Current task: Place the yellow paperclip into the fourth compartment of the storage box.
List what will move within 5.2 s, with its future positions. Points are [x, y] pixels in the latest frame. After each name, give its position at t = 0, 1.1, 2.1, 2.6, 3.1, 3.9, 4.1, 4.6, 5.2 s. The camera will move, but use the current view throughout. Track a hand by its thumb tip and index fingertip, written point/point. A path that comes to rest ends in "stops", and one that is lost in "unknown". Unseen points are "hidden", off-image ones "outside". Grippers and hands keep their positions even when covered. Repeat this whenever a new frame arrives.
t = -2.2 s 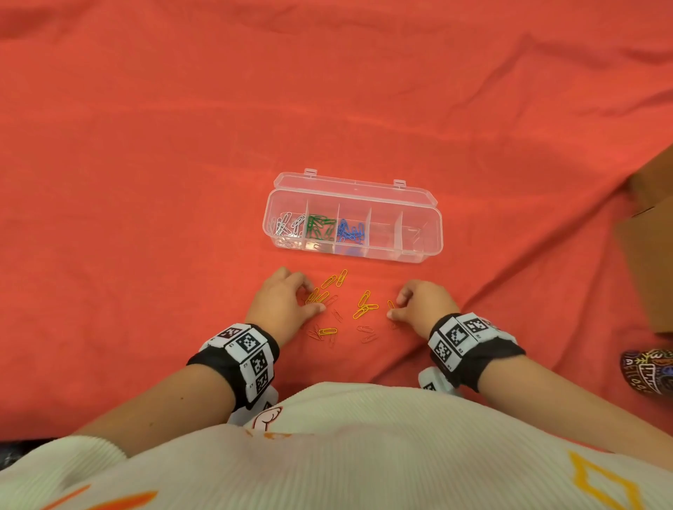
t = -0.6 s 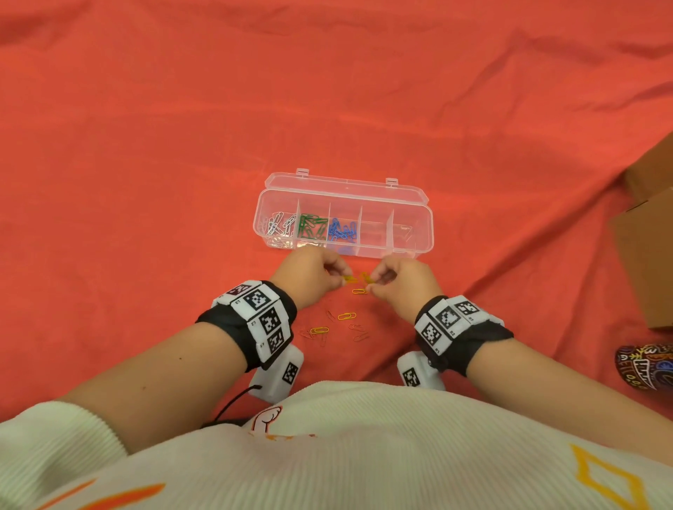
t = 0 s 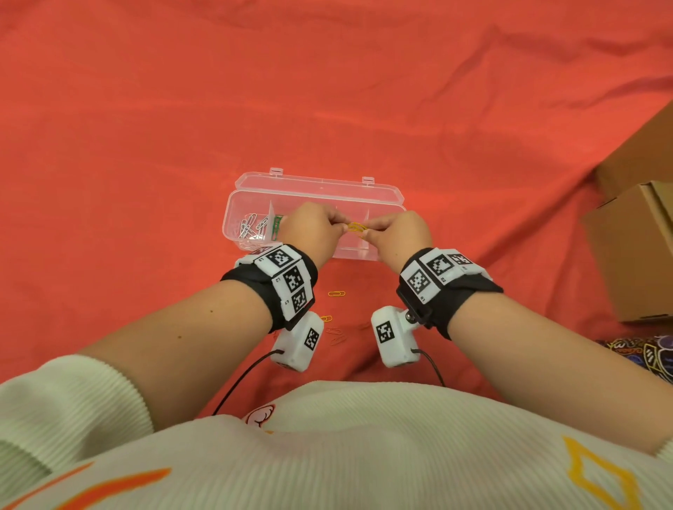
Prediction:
bunch of yellow paperclips: [360, 228] [353, 240] [353, 240] [353, 240] hidden hidden hidden hidden hidden
yellow paperclip: [326, 319] [326, 319] [300, 334] [301, 337] [344, 255] [345, 227] hidden hidden hidden
small bunch of yellow paperclips: hidden [300, 284] [343, 308] [348, 310] [361, 263] [351, 235] [346, 233] hidden hidden
yellow paperclip: [323, 319] [323, 319] [323, 319] [323, 319] [323, 319] [323, 319] [323, 319] [323, 318] [332, 284]
yellow paperclip: hidden hidden [330, 289] [330, 289] [330, 289] [330, 289] [330, 289] [325, 294] [354, 282]
left hand: [348, 224]/[351, 222] [253, 293]/[263, 278] [289, 335]/[299, 328] [299, 339]/[301, 337] [341, 262]/[347, 250] [340, 231]/[342, 226] [328, 279]/[327, 273] [323, 322]/[319, 319] [330, 293]/[338, 285]
right hand: [363, 227]/[359, 227] [329, 289]/[302, 274] [346, 313]/[347, 308] [351, 316]/[350, 311] [362, 271]/[362, 261] [362, 234]/[352, 231] [344, 268]/[339, 263] [330, 298]/[333, 295] [362, 291]/[362, 288]

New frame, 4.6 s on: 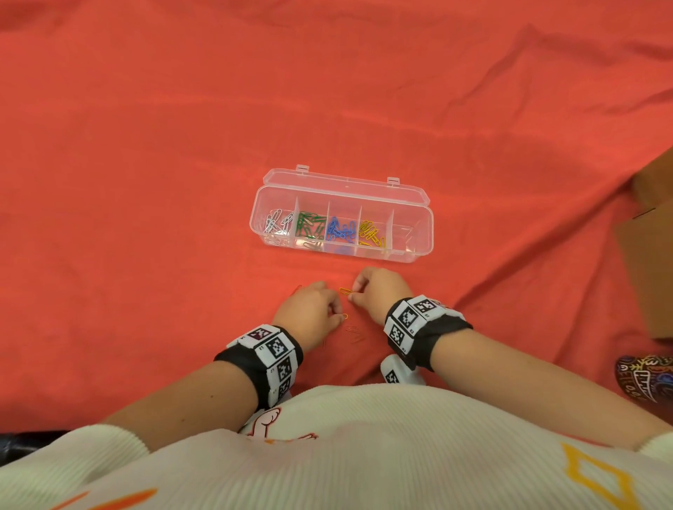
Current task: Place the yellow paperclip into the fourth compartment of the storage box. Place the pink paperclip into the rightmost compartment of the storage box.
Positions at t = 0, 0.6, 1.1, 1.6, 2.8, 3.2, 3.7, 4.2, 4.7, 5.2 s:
yellow paperclip: [344, 315] [354, 282] [377, 226] hidden hidden hidden hidden hidden hidden hidden
yellow paperclip: [346, 291] [377, 281] [383, 230] hidden hidden hidden hidden hidden hidden hidden
pink paperclip: hidden hidden hidden [305, 336] [302, 336] [334, 316] [404, 234] [413, 225] [408, 238] hidden
pink paperclip: hidden hidden hidden [354, 330] [356, 340] [380, 318] [417, 238] [418, 229] [411, 240] hidden
left hand: [343, 320]/[339, 316] [352, 291]/[360, 283] [370, 223]/[379, 217] [334, 287]/[341, 275] [294, 338]/[297, 335] [324, 319]/[326, 318] [396, 240]/[395, 240] [406, 224]/[413, 227] [321, 279]/[337, 272] [300, 292]/[293, 286]
right hand: [351, 296]/[353, 293] [384, 290]/[384, 287] [392, 232]/[380, 229] [383, 288]/[378, 279] [361, 345]/[359, 341] [381, 321]/[379, 316] [421, 243]/[418, 236] [422, 234]/[418, 226] [394, 295]/[388, 287] [363, 345]/[364, 343]

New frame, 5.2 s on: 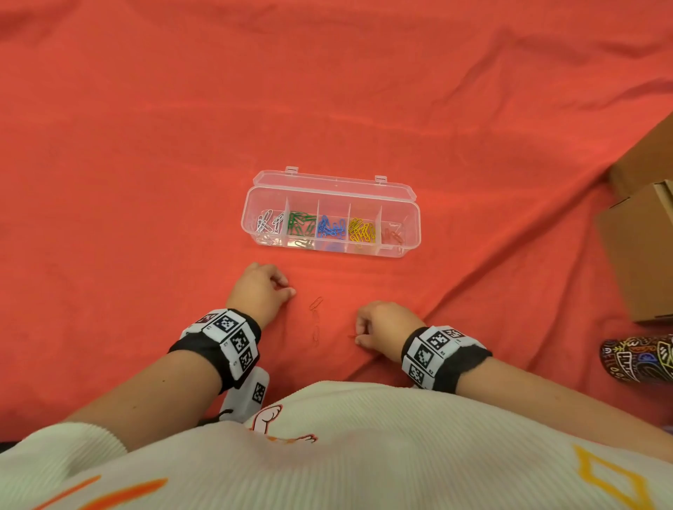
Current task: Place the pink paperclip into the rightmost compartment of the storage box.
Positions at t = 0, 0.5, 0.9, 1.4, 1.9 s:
small bunch of pink paperclips: [292, 291] [318, 337] [305, 327] [301, 333] [297, 330]
small bunch of pink paperclips: [354, 336] [318, 301] [320, 307] [305, 318] [310, 318]
left hand: [293, 289]/[286, 284] [318, 350]/[327, 336] [309, 346]/[308, 321] [301, 341]/[299, 336] [296, 338]/[296, 335]
right hand: [357, 339]/[358, 337] [324, 301]/[315, 296] [324, 308]/[322, 305] [308, 315]/[314, 308] [316, 322]/[316, 322]

